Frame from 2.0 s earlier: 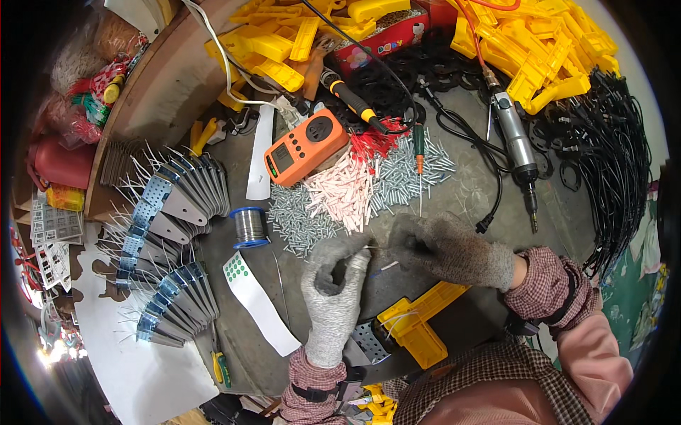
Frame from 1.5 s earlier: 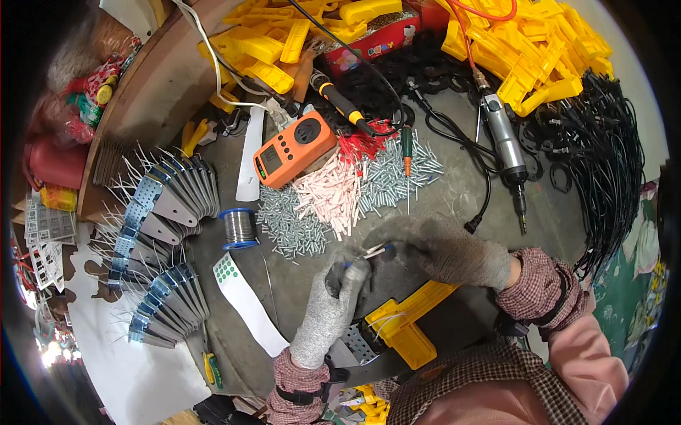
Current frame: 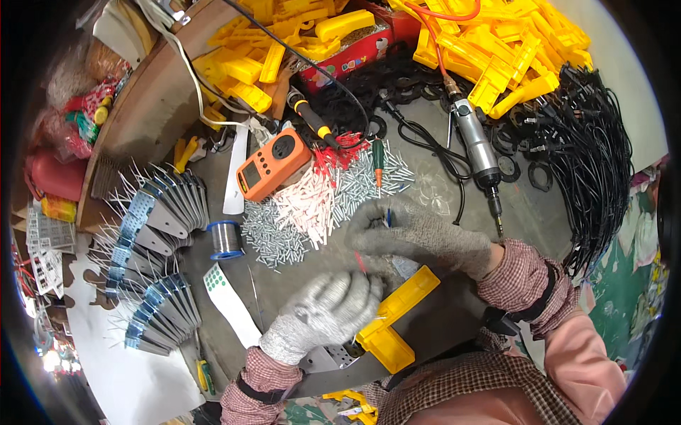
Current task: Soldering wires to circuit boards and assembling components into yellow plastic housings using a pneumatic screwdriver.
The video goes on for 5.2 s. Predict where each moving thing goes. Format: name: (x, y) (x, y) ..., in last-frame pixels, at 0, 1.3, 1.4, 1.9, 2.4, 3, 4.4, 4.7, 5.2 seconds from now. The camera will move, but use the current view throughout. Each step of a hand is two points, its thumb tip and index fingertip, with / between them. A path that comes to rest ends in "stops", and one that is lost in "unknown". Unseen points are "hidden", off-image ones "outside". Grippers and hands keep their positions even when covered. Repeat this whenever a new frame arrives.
black power cord: (447, 159) (422, 180) (422, 181) (413, 185) (417, 184) (412, 188) (408, 192) (415, 189) (422, 186)
small red-wired indicator lamp: (361, 262) hidden hidden (349, 304) (351, 303) hidden hidden hidden hidden
left hand: (353, 305)/(375, 287) (355, 315)/(348, 307) (357, 312)/(348, 303) (352, 309)/(333, 286) (354, 308)/(347, 295) (354, 310)/(348, 297) (358, 318)/(349, 298) (368, 319)/(357, 297) (358, 315)/(352, 294)
right hand: (363, 256)/(356, 243) (368, 289)/(367, 284) (369, 289)/(365, 284) (364, 280)/(357, 281) (367, 300)/(362, 293) (367, 300)/(358, 295) (373, 313)/(366, 294) (380, 306)/(367, 290) (379, 308)/(367, 290)

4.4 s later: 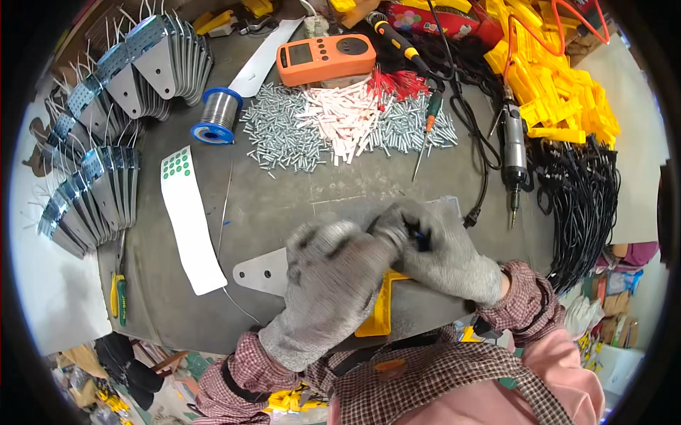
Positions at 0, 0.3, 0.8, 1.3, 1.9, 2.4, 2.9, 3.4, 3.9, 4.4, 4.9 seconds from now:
left hand: (365, 261)/(380, 228) (378, 266)/(388, 230) (364, 259)/(375, 227) (359, 261)/(377, 238) (341, 263)/(359, 241) (364, 290)/(384, 270) (363, 267)/(366, 249) (360, 261)/(354, 236) (366, 268)/(365, 248) (358, 268)/(369, 253) (365, 264)/(372, 243)
right hand: (384, 261)/(384, 235) (397, 254)/(390, 230) (393, 257)/(385, 231) (394, 265)/(385, 239) (385, 236)/(381, 227) (407, 235)/(390, 222) (402, 266)/(385, 240) (400, 253)/(380, 234) (395, 262)/(377, 237) (394, 258)/(374, 233) (391, 265)/(368, 234)

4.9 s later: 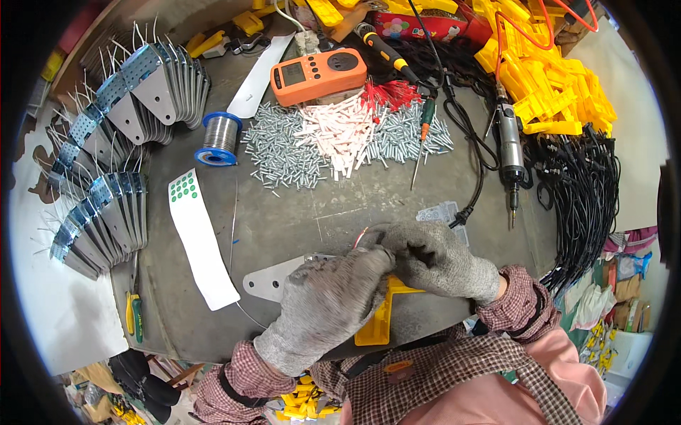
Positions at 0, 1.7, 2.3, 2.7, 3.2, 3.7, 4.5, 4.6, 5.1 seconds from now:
black and yellow soldering iron: (383, 50) (403, 44) (439, 132) (428, 136) (428, 131) (425, 132) (422, 150) stops
black power cord: (475, 146) (466, 238) stops
solder wire strand: (233, 229) (247, 222) (372, 240) (375, 238) (373, 236) (374, 238) (384, 271) stops
left hand: (369, 272)/(374, 252) (252, 327)/(262, 309) (348, 248)/(362, 230) (344, 239)/(363, 222) (342, 236)/(362, 218) (348, 234)/(368, 216) (360, 281)/(378, 248) (360, 279)/(378, 251) (365, 273)/(388, 250)
right hand: (395, 271)/(371, 243) (398, 72)/(401, 44) (440, 107)/(427, 119) (428, 132)/(418, 114) (430, 103)/(425, 131) (429, 122)/(420, 113) (421, 147)/(412, 124) (418, 152)/(407, 126) (425, 151)/(413, 122)

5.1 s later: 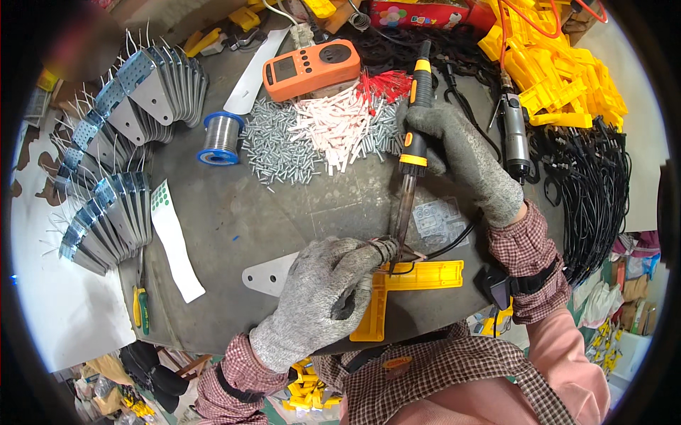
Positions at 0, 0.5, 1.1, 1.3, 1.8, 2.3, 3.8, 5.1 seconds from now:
yellow housing bottom half: (380, 287) (380, 287) (380, 287) (380, 287) (380, 287) (380, 287) (394, 269) (339, 245)
metal heating plate: (268, 276) (268, 276) (268, 276) (268, 276) (268, 276) (268, 276) (286, 264) (272, 277)
black and yellow soldering iron: (414, 148) (415, 149) (469, 53) (395, 50) (373, 39) stops
black power cord: (461, 238) (461, 238) (461, 238) (461, 238) (470, 133) (487, 137) (476, 113) (481, 128)
solder wire strand: (383, 270) (385, 270) (277, 234) (245, 222) stops
green and orange screwdriver: (441, 111) (441, 111) (441, 111) (441, 111) (441, 111) (441, 111) (447, 110) (425, 88)
small red-wired indicator lamp: (367, 245) (367, 245) (367, 245) (370, 245) (376, 245) (382, 245) hidden hidden
left hand: (355, 272)/(378, 250) (356, 275)/(380, 254) (218, 275)/(220, 247) (421, 251)/(428, 218) (404, 251)/(414, 230) (354, 269)/(361, 250) (357, 303)/(360, 279) (482, 229)/(484, 159)
right hand: (418, 146)/(402, 116) (414, 159)/(398, 124) (472, 63)/(469, 43) (391, 57)/(390, 36) (444, 191)/(440, 182) (411, 252)/(403, 242) (420, 146)/(416, 134) (396, 252)/(386, 225)

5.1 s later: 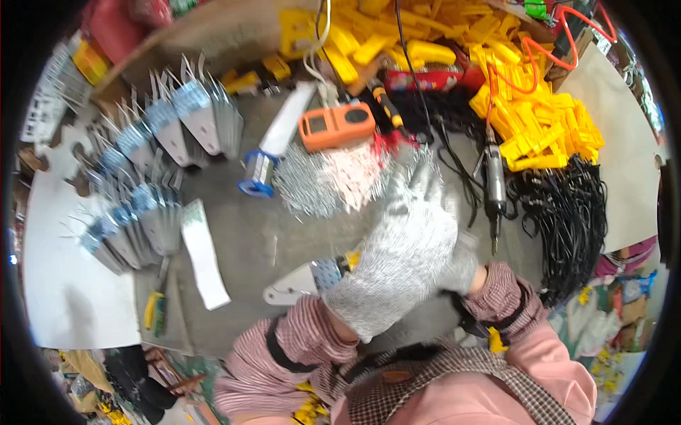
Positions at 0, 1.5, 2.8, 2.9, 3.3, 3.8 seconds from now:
yellow housing bottom half: (354, 260) (375, 267) (374, 267) (377, 272) (382, 278) (383, 279)
black power cord: (463, 175) (462, 185) (463, 185) (461, 184) (462, 190) (458, 193)
left hand: (459, 246)/(461, 198) (364, 296)/(377, 273) (388, 307)/(375, 279) (372, 288)/(367, 263) (364, 278)/(361, 249) (362, 275)/(355, 248)
right hand: (397, 268)/(390, 246) (441, 252)/(430, 235) (385, 259)/(379, 243) (384, 262)/(378, 244) (381, 266)/(375, 243) (376, 267)/(372, 242)

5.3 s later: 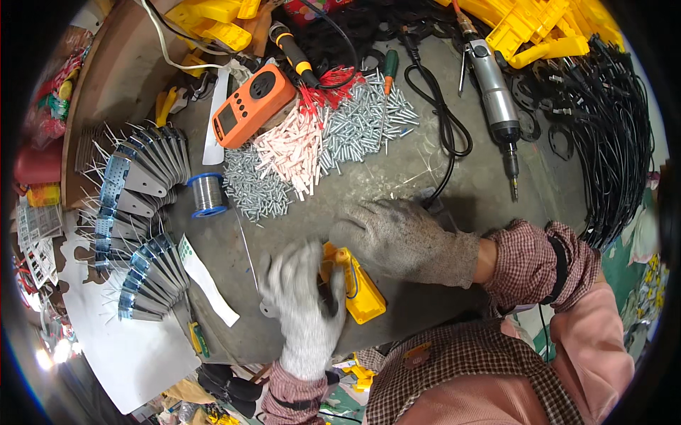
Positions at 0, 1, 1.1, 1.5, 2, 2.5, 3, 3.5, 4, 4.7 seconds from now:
yellow housing bottom half: (356, 278) (358, 246) (357, 246) (361, 249) (356, 247) (372, 276) hidden hidden hidden hidden
metal heating plate: (266, 308) (286, 292) (284, 290) (284, 293) (281, 292) (289, 297) (251, 326) (258, 329) stops
yellow housing cover: (551, 50) (555, 46) (555, 45) (557, 44) hidden (358, 267) (372, 278) (347, 269) (347, 269) (357, 252)
black power cord: (446, 125) (416, 140) stops
left hand: (334, 276)/(320, 244) (390, 315)/(365, 283) (393, 313)/(369, 280) (396, 312)/(368, 277) (394, 310)/(366, 274) (385, 331)/(373, 302) (378, 300)/(350, 259) (255, 198)/(249, 192) (247, 206)/(243, 198) (362, 340)/(363, 326)
right hand: (359, 252)/(339, 227) outside outside (579, 39)/(575, 35) (587, 108)/(577, 68) (367, 261)/(349, 233) (365, 219)/(370, 198) (257, 183)/(257, 175) (243, 181)/(234, 170) (372, 331)/(361, 316)

